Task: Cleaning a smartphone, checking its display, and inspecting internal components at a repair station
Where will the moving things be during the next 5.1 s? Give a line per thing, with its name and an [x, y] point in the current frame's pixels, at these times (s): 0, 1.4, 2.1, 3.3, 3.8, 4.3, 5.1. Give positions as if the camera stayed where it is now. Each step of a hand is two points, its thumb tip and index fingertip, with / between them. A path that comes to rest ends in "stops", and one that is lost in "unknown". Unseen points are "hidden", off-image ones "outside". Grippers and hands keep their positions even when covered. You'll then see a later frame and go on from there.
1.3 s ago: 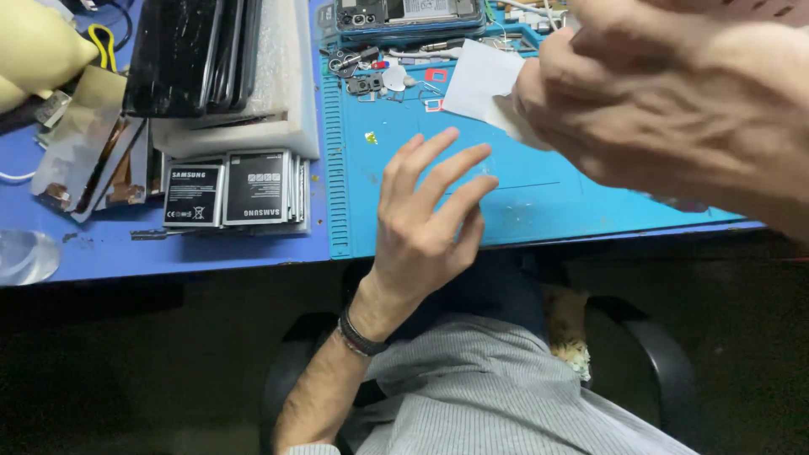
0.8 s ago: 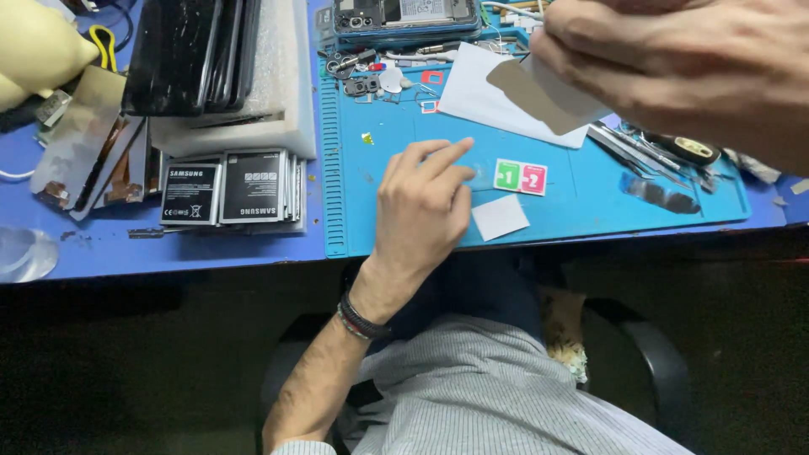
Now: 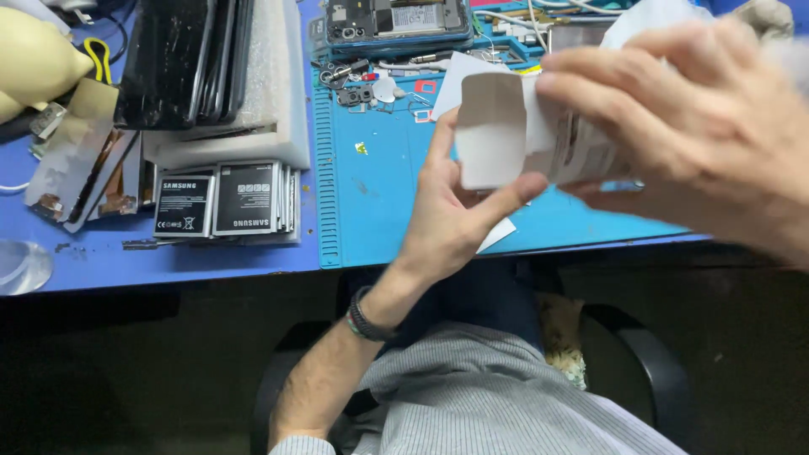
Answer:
tempered glass protector box: [556, 133] [429, 182] [488, 222] [428, 226] [423, 225] [440, 236] [497, 225]
flat white protective sleeve: [458, 78] outside hidden hidden hidden hidden hidden
crumpled white tissue: [651, 20] [651, 20] [651, 20] [651, 20] [702, 13] [722, 19] [669, 70]
left hand: [537, 186]/[491, 107] [456, 230]/[487, 197] [499, 272]/[509, 254] [447, 217]/[480, 166] [439, 214]/[470, 159] [460, 227]/[489, 173] [526, 222]/[539, 151]
right hand: [552, 185]/[552, 74] [688, 88]/[670, 53] [600, 210]/[499, 236] [573, 109]/[592, 54] [792, 43]/outside [653, 47]/[744, 62] [548, 133]/[550, 117]

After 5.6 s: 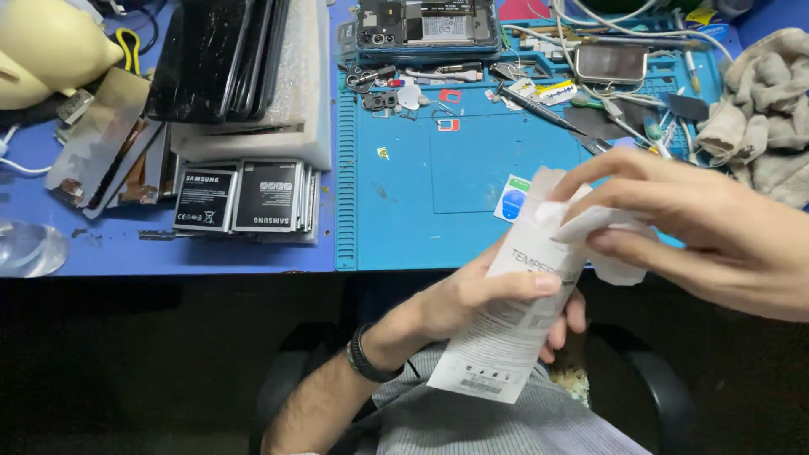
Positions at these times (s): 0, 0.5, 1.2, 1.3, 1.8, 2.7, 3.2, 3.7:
tempered glass protector box: [516, 297] [522, 301] [577, 311] [560, 298] [199, 382] [414, 306] [493, 333] [517, 316]
crumpled white tissue: [607, 240] [566, 245] hidden hidden hidden hidden hidden hidden
left hand: [555, 285]/[587, 281] [565, 295]/[577, 235] [598, 380]/[602, 256] [582, 361]/[576, 262] [182, 395]/[207, 314] [445, 365]/[443, 315] [510, 382]/[498, 324] [550, 368]/[543, 311]
right hand: [604, 239]/[559, 232] [620, 240]/[572, 239] [613, 416]/[619, 370] [619, 363]/[562, 305] [442, 349]/[432, 314] [659, 262]/[644, 238] [490, 364]/[496, 356] [601, 321]/[539, 293]

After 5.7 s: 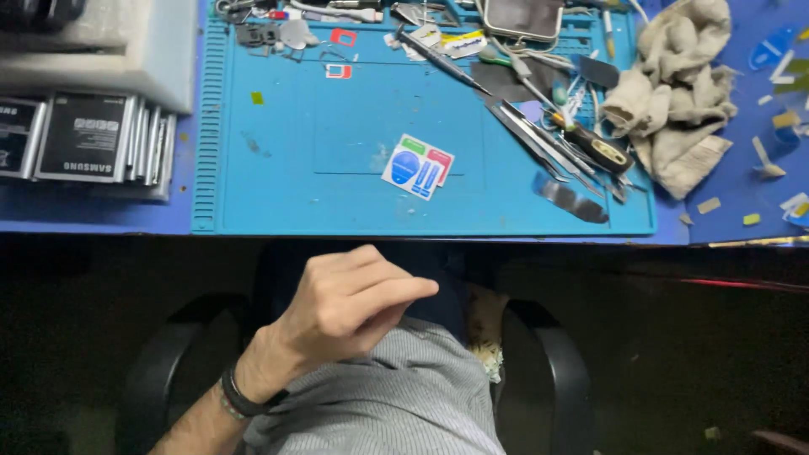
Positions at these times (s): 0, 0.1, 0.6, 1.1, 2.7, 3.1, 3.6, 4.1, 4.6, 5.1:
small hinged metal case with orange lining: [522, 16] [522, 16] [522, 16] [522, 16] hidden [309, 151] [308, 143] [322, 166] [314, 168] [313, 168]
slim dark precision screwdriver: [442, 61] [442, 61] [442, 61] [442, 61] [442, 61] [442, 61] [442, 61] [429, 54] [493, 30] [474, 36]
left hand: [406, 283]/[428, 281] [388, 237]/[408, 231] [353, 161]/[353, 148] [357, 166]/[354, 155] [350, 158]/[345, 139] [295, 160]/[306, 148] [298, 175]/[282, 154] [297, 180]/[291, 124] [283, 166]/[298, 181] [327, 206]/[295, 155]

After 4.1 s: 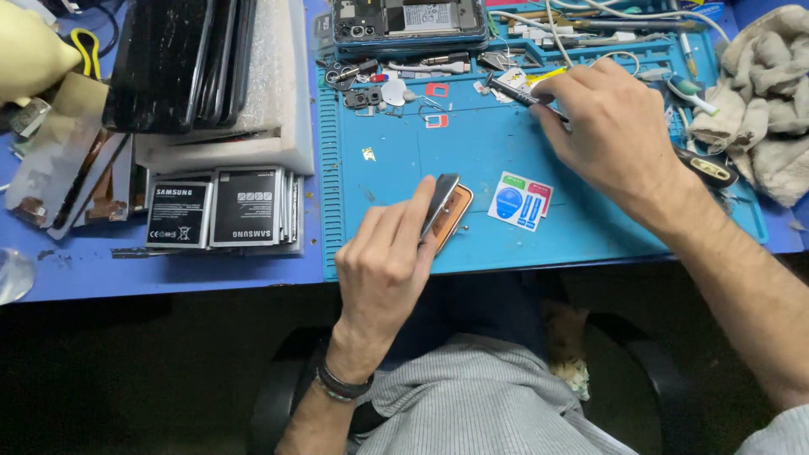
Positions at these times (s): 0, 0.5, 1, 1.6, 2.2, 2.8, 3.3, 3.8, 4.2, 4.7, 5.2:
small hinged metal case with orange lining: [445, 212] [439, 215] [434, 215] [431, 220] [428, 222] stops
slim dark precision screwdriver: [521, 97] [575, 67] [582, 72] [592, 79] stops
left hand: [419, 227]/[427, 181] [413, 217]/[429, 229] [452, 249]/[423, 206] [448, 261]/[421, 207] [447, 261]/[419, 208] [447, 262]/[420, 207] [449, 261]/[420, 206] [448, 260]/[421, 206] [449, 259]/[421, 205] [446, 262]/[420, 207] [447, 261]/[418, 225]
right hand: [534, 112]/[545, 96] [615, 67]/[603, 59] [545, 100]/[537, 107] [525, 159]/[522, 156] [472, 205]/[455, 203] [477, 203]/[457, 202] [487, 174]/[478, 175] [476, 205]/[465, 196] [469, 209]/[466, 197] [461, 203]/[471, 204] [457, 207]/[458, 204]

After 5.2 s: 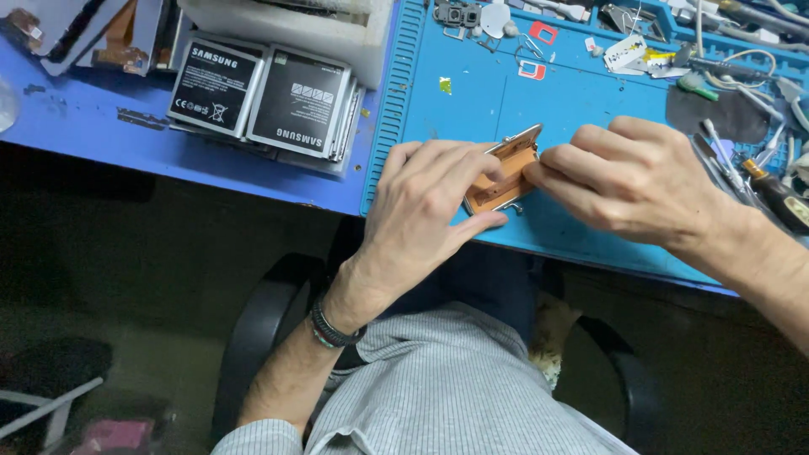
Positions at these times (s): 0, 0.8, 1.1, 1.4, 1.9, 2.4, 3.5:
small hinged metal case with orange lining: [502, 174] [540, 155] [562, 137] [674, 88] outside stops
left hand: [506, 225]/[497, 176] [512, 177]/[520, 151] [525, 192]/[531, 138] [507, 167]/[512, 139] [499, 161]/[505, 135] [507, 162]/[518, 111] [537, 178]/[536, 192]
right hand: [544, 169]/[544, 165] [549, 148]/[537, 145] [596, 142]/[570, 126] unknown

